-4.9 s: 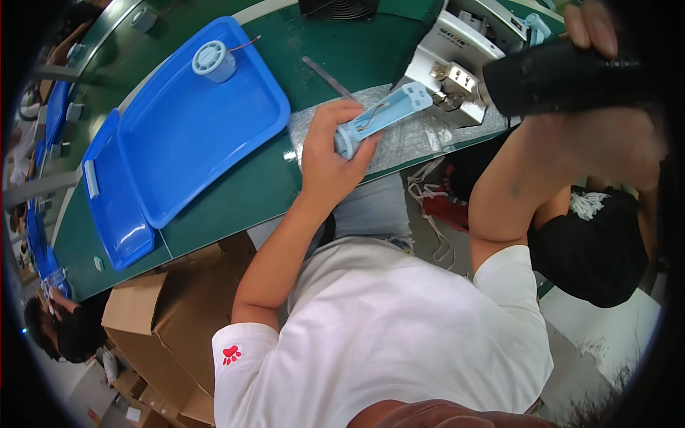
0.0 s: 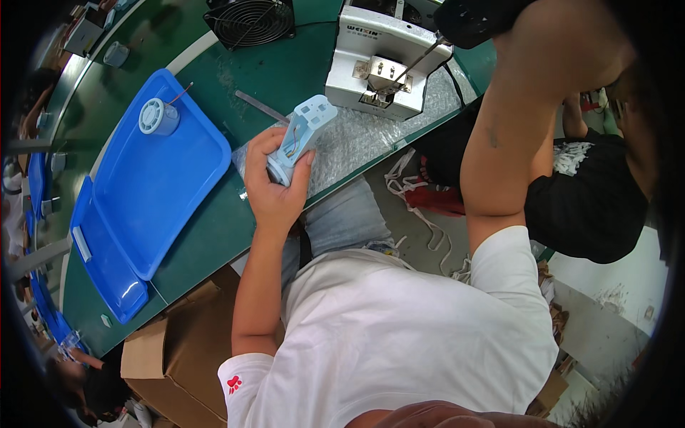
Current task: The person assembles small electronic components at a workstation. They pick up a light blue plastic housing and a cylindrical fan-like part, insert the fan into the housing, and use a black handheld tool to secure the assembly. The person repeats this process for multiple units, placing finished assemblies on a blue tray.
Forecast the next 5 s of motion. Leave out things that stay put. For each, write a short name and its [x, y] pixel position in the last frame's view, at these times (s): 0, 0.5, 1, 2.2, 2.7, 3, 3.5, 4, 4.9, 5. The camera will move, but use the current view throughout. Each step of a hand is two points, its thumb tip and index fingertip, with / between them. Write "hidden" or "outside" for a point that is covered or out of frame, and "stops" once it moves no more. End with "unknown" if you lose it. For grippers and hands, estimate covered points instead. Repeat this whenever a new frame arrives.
light blue handheld fan housing assembly: [300, 139] [286, 151] [287, 169] [313, 144] [319, 136] [323, 133] [323, 134] [321, 138] [285, 137] [286, 136]
black electric screwdriver: hidden hidden [532, 45] outside [530, 62] [459, 14] [447, 15] [408, 37] [575, 56] [562, 47]
left hand: [307, 155]/[288, 139] [298, 166]/[277, 148] [299, 173]/[278, 153] [312, 161]/[292, 142] [320, 153]/[297, 136] [320, 152]/[299, 135] [321, 151]/[298, 135] [319, 155]/[297, 139] [296, 153]/[279, 137] [296, 152]/[279, 137]

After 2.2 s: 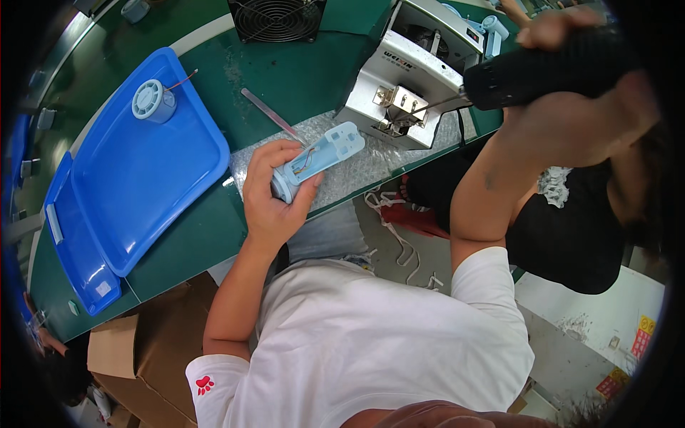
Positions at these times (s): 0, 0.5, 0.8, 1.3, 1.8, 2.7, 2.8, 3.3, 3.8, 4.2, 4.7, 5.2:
light blue handheld fan housing assembly: [317, 159] [323, 155] [327, 155] [326, 156] [324, 158] [297, 150] [299, 149] [309, 152] [314, 153] [315, 154] [319, 152] [326, 154]
black electric screwdriver: [546, 71] [551, 132] [511, 77] [503, 75] [481, 96] [575, 123] [566, 114] [519, 84] [539, 95] [510, 76] [542, 95] [488, 82]
left hand: [312, 175]/[297, 154] [323, 170]/[304, 149] [322, 168]/[306, 149] [324, 168]/[305, 149] [321, 171]/[304, 152] [296, 164]/[282, 146] [295, 163]/[281, 145] [308, 168]/[292, 150] [315, 167]/[298, 149] [316, 168]/[299, 149] [322, 163]/[303, 146] [325, 166]/[307, 149]
right hand: [649, 126]/[581, 22] [655, 162]/[615, 81] unknown

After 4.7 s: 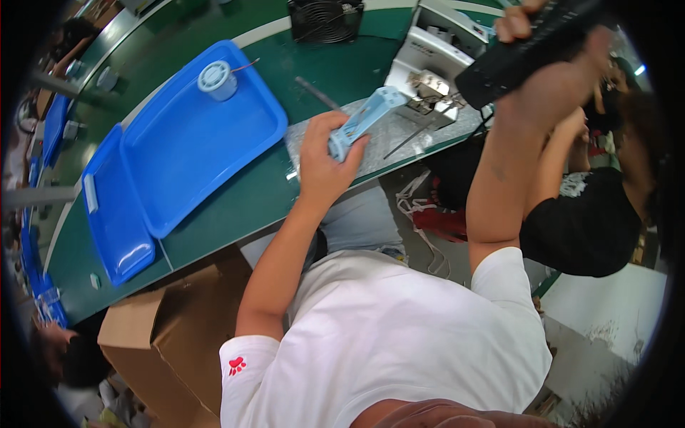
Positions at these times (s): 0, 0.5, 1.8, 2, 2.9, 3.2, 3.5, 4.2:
light blue handheld fan housing assembly: [364, 122] [371, 125] [366, 117] [290, 104] [178, 45] [198, 26] [193, 30] [193, 30]
black electric screwdriver: [522, 53] [465, 35] [504, 34] [506, 18] outside stops
left hand: [364, 139]/[348, 123] [367, 142]/[352, 125] [359, 147]/[344, 124] [296, 140]/[276, 116] [182, 55]/[158, 47] [205, 27]/[183, 19] outside outside

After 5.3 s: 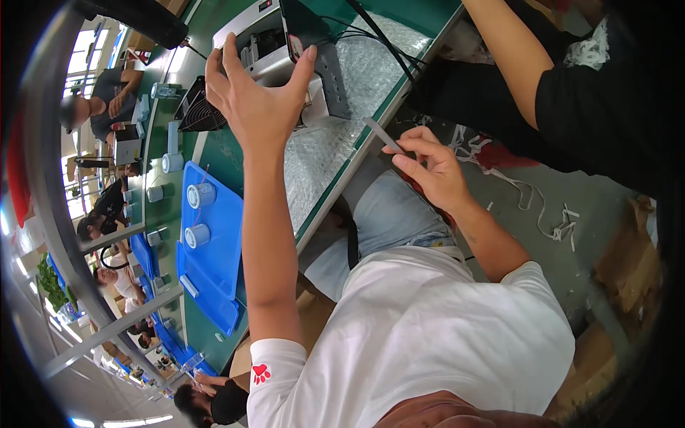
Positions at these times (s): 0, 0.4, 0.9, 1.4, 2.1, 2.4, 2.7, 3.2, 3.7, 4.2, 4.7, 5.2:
metal tweezers: [385, 137] [421, 123] [375, 109] [376, 114] [375, 110] [377, 112] [374, 109] [367, 103] [369, 113] [372, 126] [385, 111] [381, 141]
left hand: [309, 62]/[229, 40] [261, 63]/[213, 54] [231, 73]/[200, 64] [232, 74]/[198, 65] [235, 73]/[198, 65] [238, 72]/[200, 65] [233, 72]/[198, 64] [228, 74]/[195, 66] [226, 77]/[193, 68] [229, 75]/[194, 67] [260, 64]/[205, 54] [306, 74]/[229, 54]
right hand: [394, 163]/[387, 151] [389, 125]/[389, 108] [354, 107]/[353, 96] [342, 107]/[352, 99] [334, 106]/[353, 100] [335, 103]/[352, 107] [335, 101]/[349, 102] [331, 106]/[341, 96] [329, 108]/[338, 102] [332, 107]/[339, 105] [351, 97]/[356, 103] [356, 162]/[357, 157]

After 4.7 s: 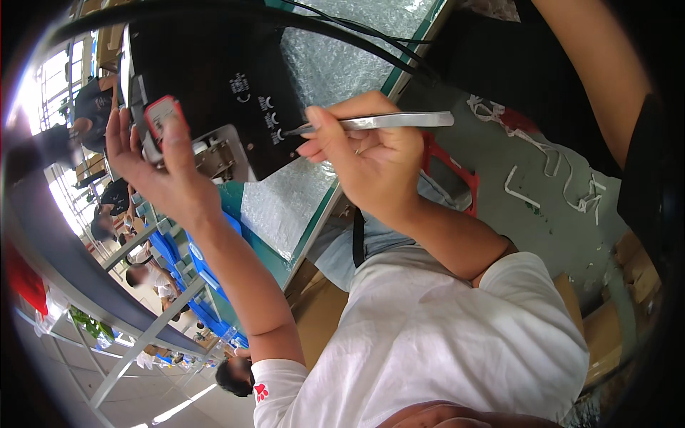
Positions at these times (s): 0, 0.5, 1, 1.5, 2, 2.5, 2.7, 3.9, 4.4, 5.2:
black electric screwdriver: [36, 152] [36, 152] [36, 152] [69, 321] [102, 287] [96, 289] [106, 286] [37, 280] hidden hidden
metal tweezers: [370, 122] [368, 172] [240, 202] stops
left hand: [171, 111]/[116, 114] [234, 105]/[128, 120] [205, 228]/[185, 230] [289, 225]/[274, 216] [298, 223]/[286, 208] [308, 223]/[293, 204] [310, 222]/[292, 200] [121, 192]/[123, 154] [177, 181]/[169, 131] [123, 187]/[130, 125]
right hand: [312, 117]/[322, 122] [338, 199]/[338, 189] [172, 208]/[146, 179] unknown

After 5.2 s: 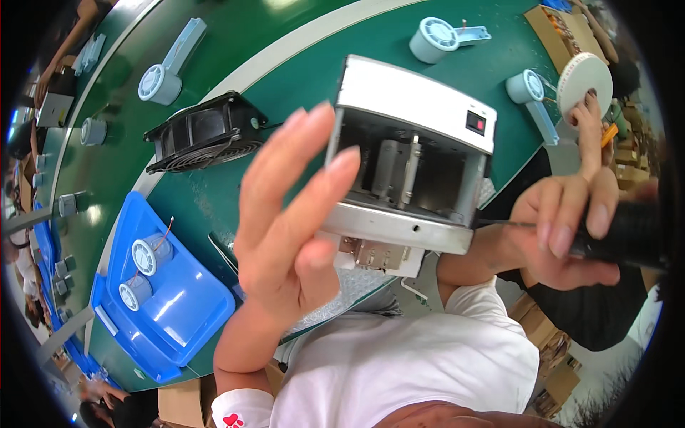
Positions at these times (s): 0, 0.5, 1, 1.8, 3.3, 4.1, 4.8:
black electric screwdriver: [619, 233] [600, 185] [633, 236] [545, 280] [575, 260] [579, 269] [650, 152]
left hand: [322, 248]/[345, 146] [348, 184]/[364, 134] outside [353, 299]/[342, 295] [368, 258]/[343, 248] [364, 274]/[363, 272] [275, 320]/[269, 318]
right hand: [591, 310]/[638, 175] [612, 237]/[608, 118] [582, 213]/[594, 144] [607, 276]/[597, 139] [601, 300]/[608, 160] [607, 307]/[627, 169] [546, 161]/[563, 98]

